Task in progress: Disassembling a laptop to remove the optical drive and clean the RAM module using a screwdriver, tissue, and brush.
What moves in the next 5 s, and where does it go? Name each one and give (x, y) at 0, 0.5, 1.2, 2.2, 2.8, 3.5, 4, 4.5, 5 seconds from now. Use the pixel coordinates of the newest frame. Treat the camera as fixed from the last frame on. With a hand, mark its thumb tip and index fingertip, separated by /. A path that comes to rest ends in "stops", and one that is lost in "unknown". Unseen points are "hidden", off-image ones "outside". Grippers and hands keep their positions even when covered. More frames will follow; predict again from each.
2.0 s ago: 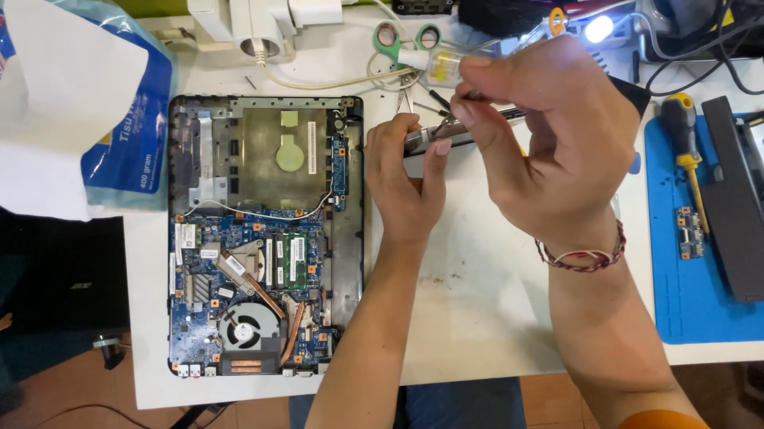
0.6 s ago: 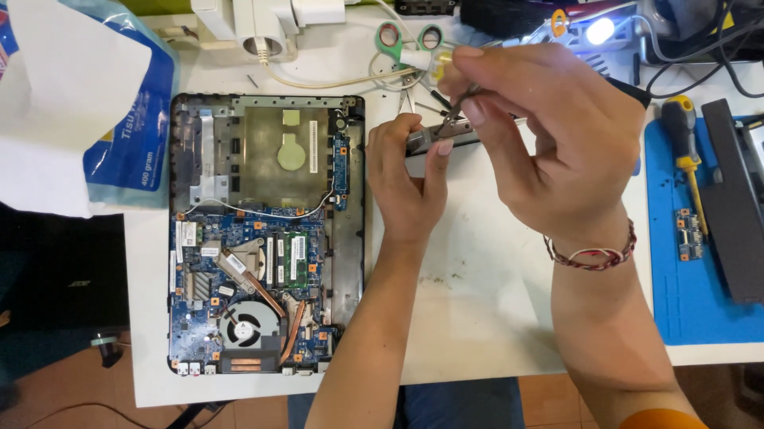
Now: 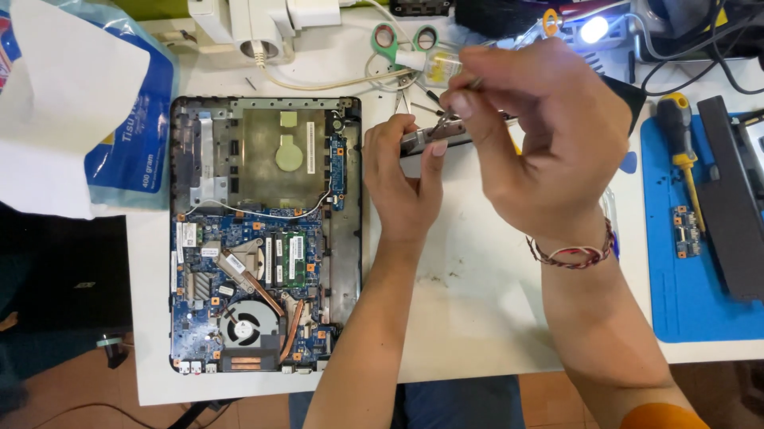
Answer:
silver optical drive: (451, 135) (461, 117) (440, 99) (505, 119) (467, 178) (375, 159) (231, 283) (194, 315) (192, 315)
small metal precision screwdriver: (460, 95) (549, 187) (543, 170) stops
open laptop base with motherboard: (266, 235) (266, 235) (266, 235) (266, 235) (266, 235) (266, 235) (266, 235) (273, 233) (292, 247)
left hand: (435, 146)/(412, 120) (431, 143)/(407, 118) (416, 138)/(389, 119) (446, 180)/(383, 140) (422, 141)/(426, 136) (322, 151)/(334, 160) (160, 308)/(191, 296) (139, 354)/(161, 335) (141, 353)/(160, 338)
right hand: (463, 85)/(479, 62) (542, 146)/(538, 160) (559, 113)/(555, 110) (561, 36)/(557, 32) (500, 126)/(498, 112) (476, 98)/(451, 102) (393, 171)/(386, 146) (325, 117)/(319, 95) (357, 141)/(345, 116)

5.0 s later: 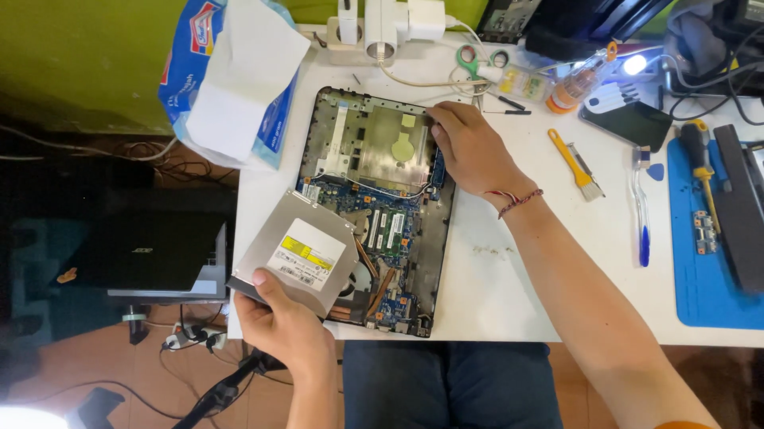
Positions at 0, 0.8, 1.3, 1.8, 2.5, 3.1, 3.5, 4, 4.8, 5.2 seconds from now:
silver optical drive: (295, 254) (306, 205) (345, 239) (349, 219) (437, 158) (423, 145) (428, 127) (430, 130) (426, 142) (425, 146)
open laptop base with motherboard: (375, 211) (388, 215) (422, 223) (438, 223) stops
left hand: (257, 276)/(265, 270) (265, 197)/(274, 199) (305, 230)/(313, 225) (310, 196)/(312, 193) (399, 140)/(388, 128) (382, 121)/(372, 103) (388, 112)/(379, 90) (392, 110)/(383, 92) (421, 77)/(429, 113) (393, 111)/(397, 114)
right hand: (437, 130)/(428, 110) (473, 165)/(482, 130) (479, 153)/(489, 122) (512, 127)/(515, 98) (467, 157)/(464, 94) (455, 142)/(459, 96) (456, 127)/(467, 90) (456, 131)/(465, 93) (430, 123)/(426, 65) (451, 123)/(459, 83)

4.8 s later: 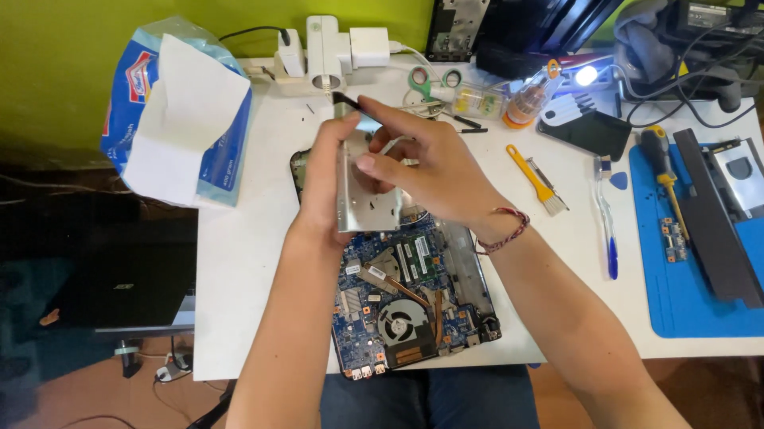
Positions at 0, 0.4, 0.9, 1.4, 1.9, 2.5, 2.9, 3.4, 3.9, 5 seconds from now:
silver optical drive: (365, 179) (377, 175) (379, 180) (379, 169) (380, 162) (385, 162) (387, 158) (380, 149) (383, 153) (387, 159)
left hand: (353, 116)/(369, 149) (343, 142)/(352, 143) (347, 162)/(329, 148) (340, 149)/(326, 136) (343, 142)/(328, 128) (343, 140)/(338, 131) (333, 154)/(326, 134) (354, 159)/(338, 128) (354, 160)/(341, 133) (351, 158)/(344, 140)
right hand: (362, 164)/(359, 102) (401, 151)/(408, 110) (405, 155)/(420, 127) (400, 154)/(415, 124) (401, 151)/(414, 115) (425, 134)/(422, 109) (429, 130)/(426, 110) (414, 133)/(413, 104) (417, 130)/(412, 111) (422, 128)/(415, 119)

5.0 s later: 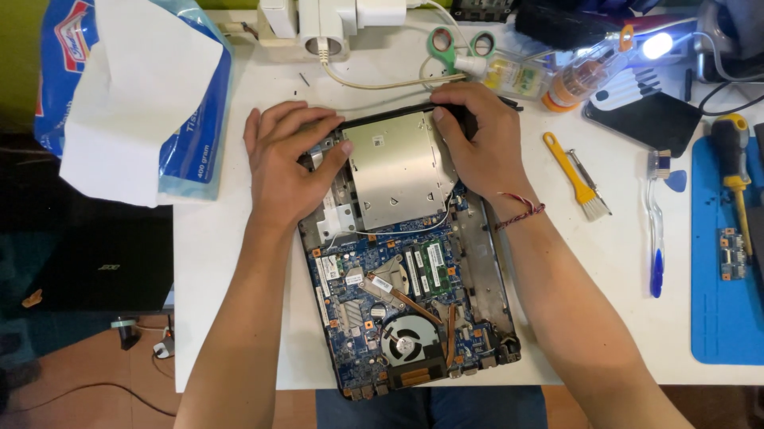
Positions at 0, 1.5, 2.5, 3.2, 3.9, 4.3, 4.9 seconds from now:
silver optical drive: (398, 168) (400, 175) (332, 194) stops
open laptop base with motherboard: (403, 250) (402, 254) (403, 252) (393, 255) (392, 245) (410, 228) (409, 231)
left hand: (351, 145)/(342, 121) (346, 137)/(341, 125) (323, 127)/(325, 130) (295, 148)/(300, 143) (287, 141)/(285, 142) (274, 176)/(271, 174) (261, 213)/(263, 213)
right hand: (441, 109)/(433, 98) (439, 105)/(431, 103) (502, 93)/(494, 88) (499, 93)/(493, 87) (463, 182)/(459, 176) (452, 137)/(447, 130) (556, 194)/(540, 182)

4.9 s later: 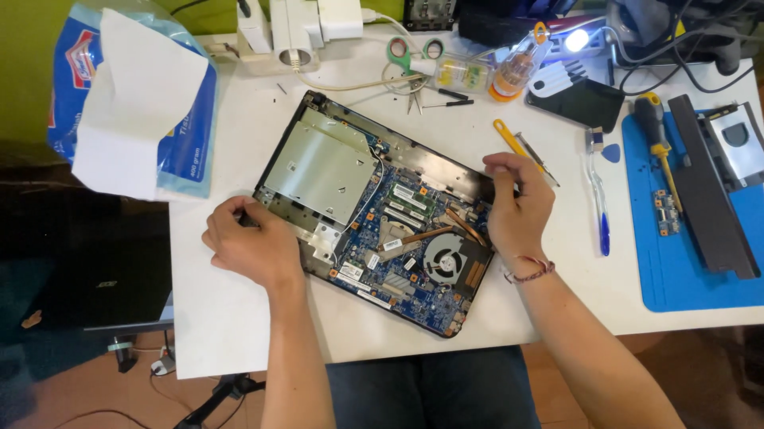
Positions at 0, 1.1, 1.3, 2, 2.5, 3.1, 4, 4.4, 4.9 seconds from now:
left hand: (248, 206)/(249, 205) (253, 196)/(245, 166) (257, 191)/(242, 158) (260, 151)/(247, 114) (251, 149)/(246, 117) (299, 149)/(294, 131) (356, 167)/(376, 163) (362, 167)/(375, 170) (367, 167)/(374, 171)
right hand: (503, 168)/(489, 159) (483, 141)/(483, 115) (478, 125)/(472, 106) (463, 107)/(453, 97) (453, 133)/(446, 135) (446, 135)/(440, 139) (434, 141)/(427, 150) (424, 150)/(425, 158) (421, 157)/(427, 161)

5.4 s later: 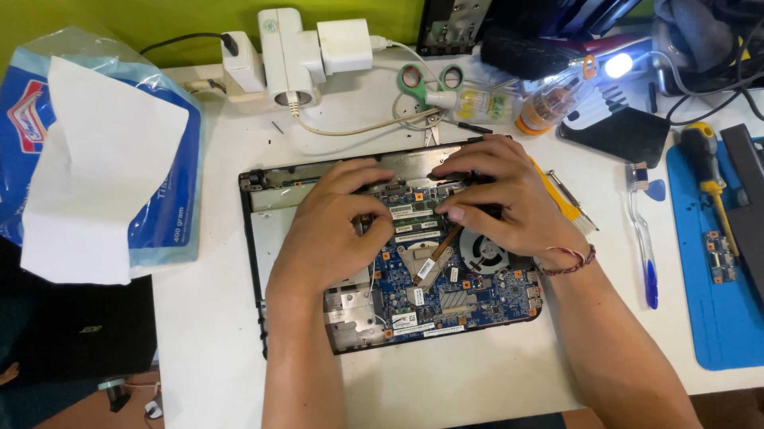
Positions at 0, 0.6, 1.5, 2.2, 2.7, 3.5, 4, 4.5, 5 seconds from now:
green RAM module: (413, 212) (413, 212) (413, 212) (413, 212) (414, 213) (412, 208) (409, 194) (434, 193) (435, 200)
left hand: (382, 224)/(388, 227) (376, 221)/(390, 220) (377, 217)/(386, 220) (384, 210)/(387, 213) (388, 202)/(389, 211) (387, 198)/(386, 208) (379, 184)/(381, 195) (402, 193)/(407, 200) (417, 214)/(424, 191)
right hand: (448, 210)/(445, 213) (453, 201)/(444, 202) (446, 200)/(447, 205) (439, 200)/(442, 196) (437, 200)/(447, 196) (436, 196)/(444, 192) (434, 211)/(433, 174) (445, 195)/(454, 198) (445, 205)/(453, 190)

